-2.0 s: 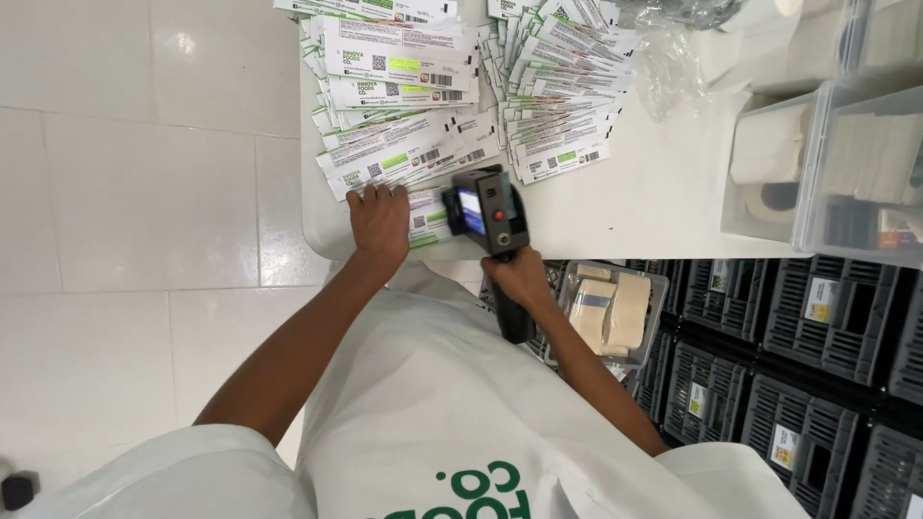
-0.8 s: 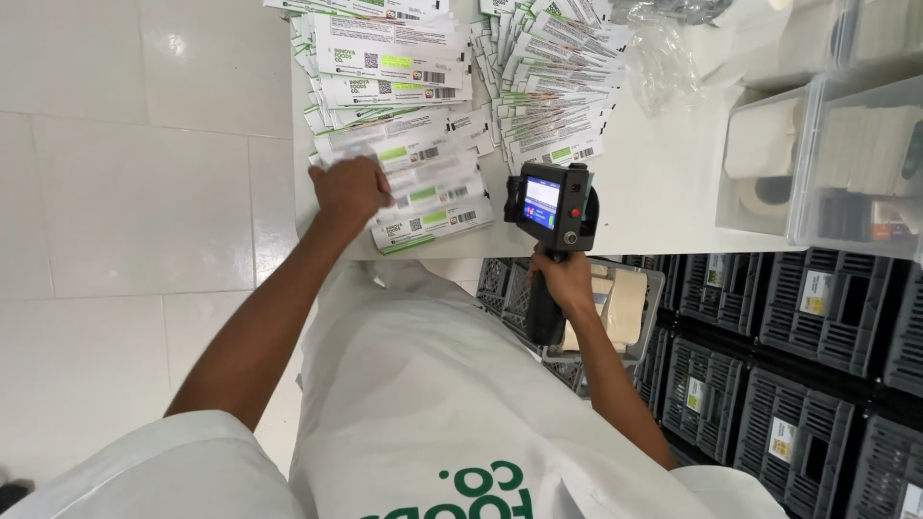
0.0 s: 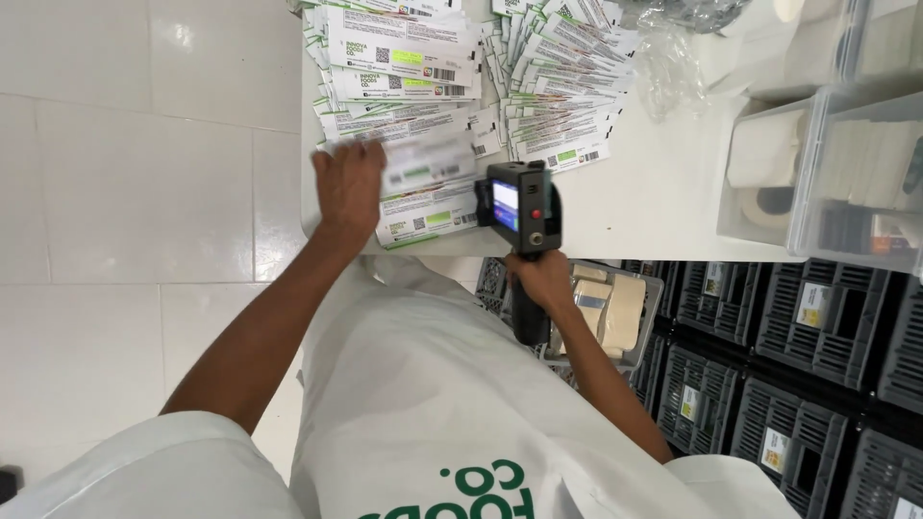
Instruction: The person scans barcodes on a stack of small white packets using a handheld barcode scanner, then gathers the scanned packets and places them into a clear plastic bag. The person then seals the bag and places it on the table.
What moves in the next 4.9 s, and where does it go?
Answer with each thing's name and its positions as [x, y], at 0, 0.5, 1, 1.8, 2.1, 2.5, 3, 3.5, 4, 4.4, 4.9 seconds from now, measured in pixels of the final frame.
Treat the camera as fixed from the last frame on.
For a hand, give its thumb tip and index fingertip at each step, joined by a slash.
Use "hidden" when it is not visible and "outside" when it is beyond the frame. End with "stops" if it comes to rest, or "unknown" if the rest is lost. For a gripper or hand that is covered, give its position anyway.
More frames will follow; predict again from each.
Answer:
black handheld barcode scanner: [525, 228] [526, 227] [523, 228] [485, 235] [527, 228] [496, 231] [490, 233] [482, 232] [482, 234] [512, 229] [539, 228]
left hand: [369, 176]/[374, 168] [396, 208]/[397, 207] [404, 218]/[403, 218] [405, 214]/[406, 200] [396, 201]/[400, 198] [403, 208]/[410, 213] [399, 212]/[406, 215] [405, 210]/[406, 202] [401, 213]/[406, 212] [388, 184]/[391, 173] [392, 194]/[396, 189]
right hand: [506, 267]/[511, 277] [506, 266]/[515, 272] [508, 263]/[514, 272] [484, 273]/[487, 281] [506, 263]/[510, 272] [486, 269]/[493, 280] [486, 268]/[491, 275] [480, 271]/[486, 274] [481, 273]/[483, 279] [494, 266]/[502, 275] [512, 266]/[518, 270]

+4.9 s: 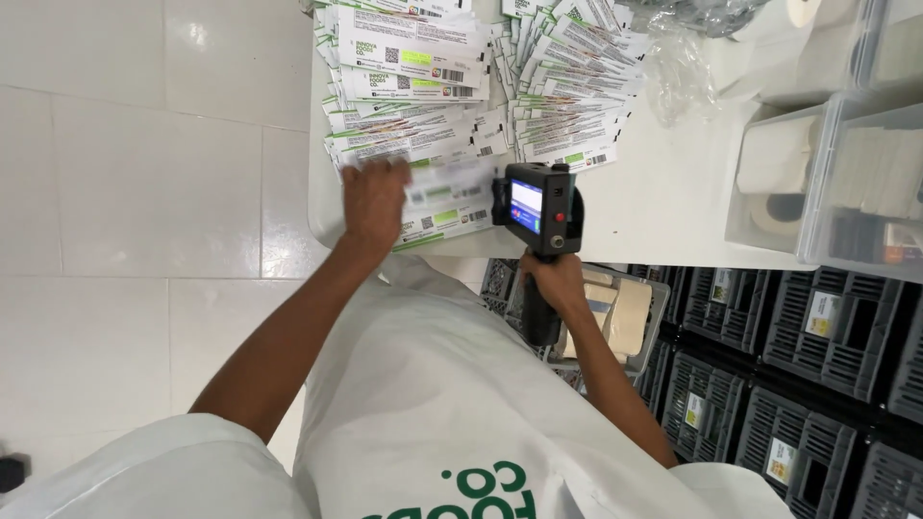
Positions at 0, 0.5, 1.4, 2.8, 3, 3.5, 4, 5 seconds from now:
black handheld barcode scanner: [542, 228] [535, 228] [502, 229] [502, 229] [490, 230] stops
stack of white and green packets: [440, 208] [444, 208] [434, 213] [427, 214] stops
left hand: [395, 192]/[399, 186] [409, 209]/[412, 210] [407, 220]/[405, 214] [394, 191]/[395, 179] [398, 218]/[400, 208] [404, 220]/[403, 217] [400, 221]/[404, 212] [400, 225]/[398, 208]
right hand: [514, 265]/[521, 270] [512, 265]/[524, 257] [497, 264]/[505, 267] [495, 267]/[499, 281] [488, 265]/[493, 280] stops

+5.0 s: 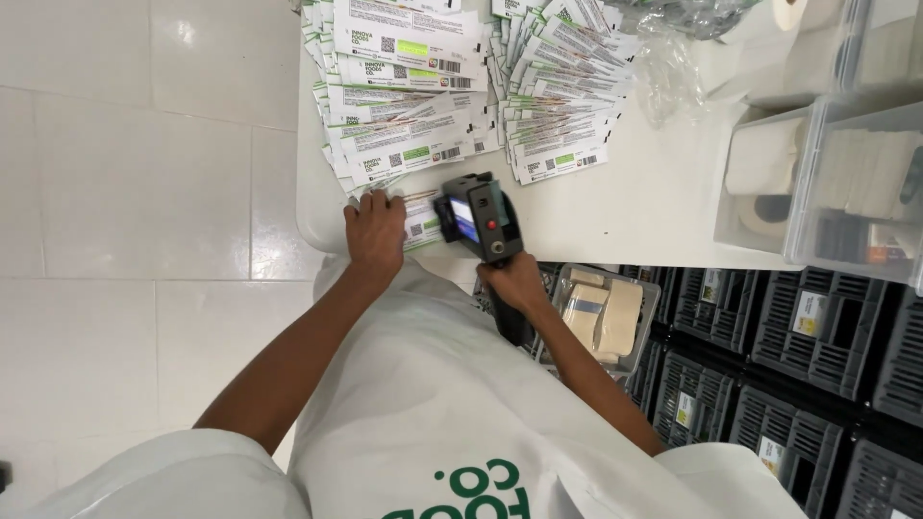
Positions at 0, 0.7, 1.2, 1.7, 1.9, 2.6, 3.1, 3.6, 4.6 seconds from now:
black handheld barcode scanner: [482, 235] [500, 235] [493, 238] [485, 238] [524, 229] [500, 233] [519, 228] [530, 226] [535, 238]
stack of white and green packets: [420, 219] [432, 220] [427, 222] [423, 220] [434, 214] [427, 221] [429, 217] [440, 217] [448, 213]
left hand: [395, 229]/[392, 212] [403, 232]/[403, 229] [398, 229]/[399, 231] [395, 218]/[399, 221] [397, 215]/[401, 212] [393, 202]/[397, 195] [380, 187]/[381, 183] [409, 226]/[411, 226] [448, 232]/[450, 188]
right hand: [482, 274]/[486, 282] [493, 271]/[499, 283] [487, 274]/[493, 282] [480, 273]/[487, 282] [505, 263]/[510, 276] [492, 271]/[497, 281] [502, 266]/[509, 275] [511, 263]/[521, 263] [507, 274]/[511, 265]

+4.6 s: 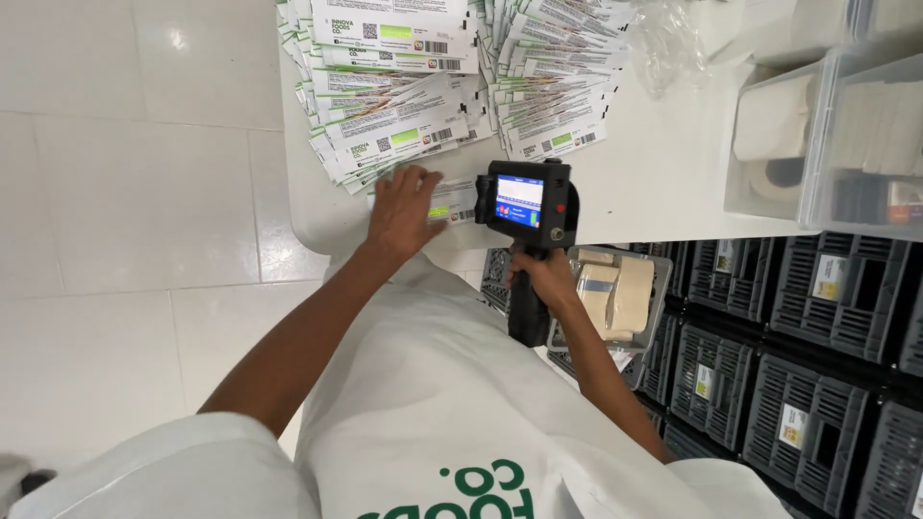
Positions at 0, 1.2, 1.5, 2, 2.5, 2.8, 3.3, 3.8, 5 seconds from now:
black handheld barcode scanner: [531, 223] [514, 222] [476, 226] [496, 222] [523, 216] [524, 212] [600, 173] [647, 137] [646, 124]
stack of white and green packets: [440, 205] [432, 207] [416, 209] [416, 208] [434, 209] [414, 173] [403, 132] [414, 121] [428, 121]
left hand: [441, 223]/[440, 178] [397, 213]/[396, 212] [402, 214]/[399, 195] [376, 186]/[377, 168] [403, 220]/[401, 218] [384, 192]/[384, 186] [378, 179]/[378, 176] [414, 83]/[392, 54] [448, 114]/[400, 76]
right hand: [504, 263]/[508, 252] [498, 257]/[510, 261] [475, 267]/[480, 273] [487, 260]/[491, 270] [503, 257]/[507, 245] [503, 256]/[504, 243] [559, 200]/[565, 194] [598, 151]/[605, 154] [447, 128]/[474, 144]

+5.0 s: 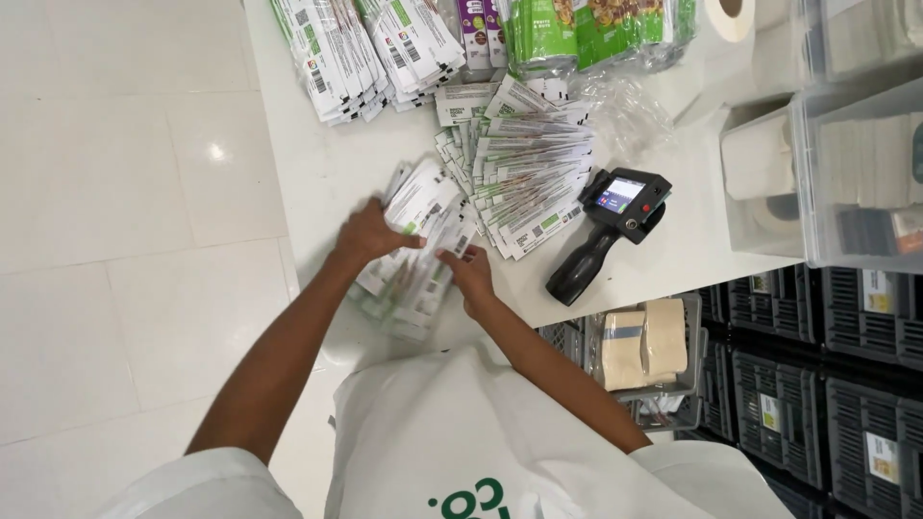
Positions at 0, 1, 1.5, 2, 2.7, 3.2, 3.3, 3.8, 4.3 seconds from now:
stack of white and green packets: [417, 245] [443, 265] [435, 268] [439, 274] [446, 267] [436, 254] [448, 261] [471, 269] [468, 248]
left hand: [431, 243]/[387, 211] [406, 225]/[376, 241] [445, 269]/[420, 253] [474, 257]/[427, 252] [473, 257]/[448, 229] [447, 255]/[424, 225] [484, 263]/[453, 232] [468, 290]/[467, 236] [442, 241]/[450, 242]
right hand: [434, 249]/[464, 250] [480, 245]/[491, 245] [447, 271]/[458, 245] [465, 239]/[451, 247] [486, 237]/[504, 239] [519, 231]/[519, 233] [467, 246]/[463, 235] [451, 290]/[472, 247] [472, 278]/[474, 213]

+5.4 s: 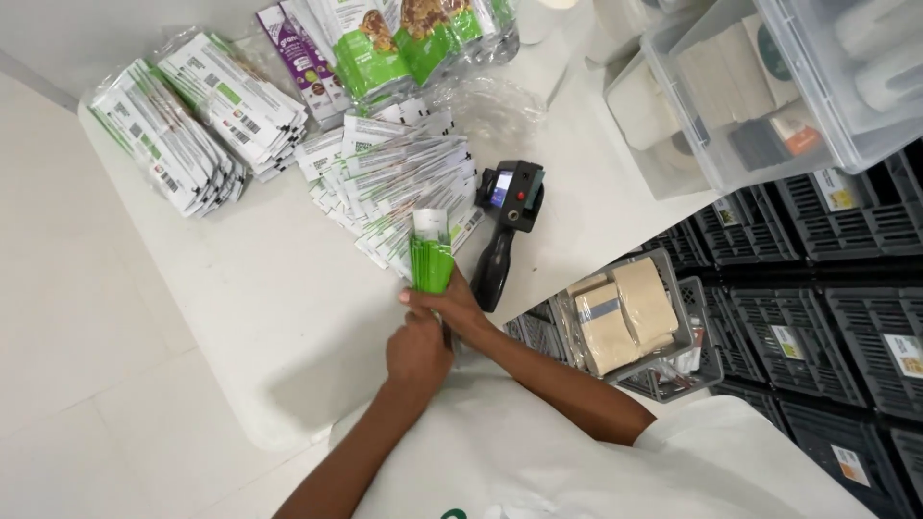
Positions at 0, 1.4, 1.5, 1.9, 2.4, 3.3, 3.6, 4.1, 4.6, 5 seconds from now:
stack of white and green packets: [431, 281] [452, 307] [448, 306] [448, 301] [467, 286] [488, 249] [461, 253] [450, 302] [414, 327] [415, 315]
clear plastic bag: [483, 112] [483, 112] [483, 112] [483, 112] [483, 112] [478, 95] [408, 234] [379, 250] [329, 265] [387, 259]
left hand: [438, 341]/[418, 317] [394, 204]/[444, 204] [380, 211]/[404, 174] [390, 224]/[406, 193] [486, 306]/[440, 248] [452, 104]/[456, 83] [431, 270]/[431, 255] [374, 251]/[364, 234] [338, 272]/[338, 253] [409, 300]/[358, 282]
right hand: [403, 293]/[425, 268] [444, 293]/[424, 281] [446, 295]/[429, 286] [440, 290]/[426, 286] [442, 279]/[429, 266] [463, 233]/[463, 214] [440, 247]/[434, 224] [430, 305]/[419, 281] [392, 341]/[378, 251] [388, 346]/[417, 259]

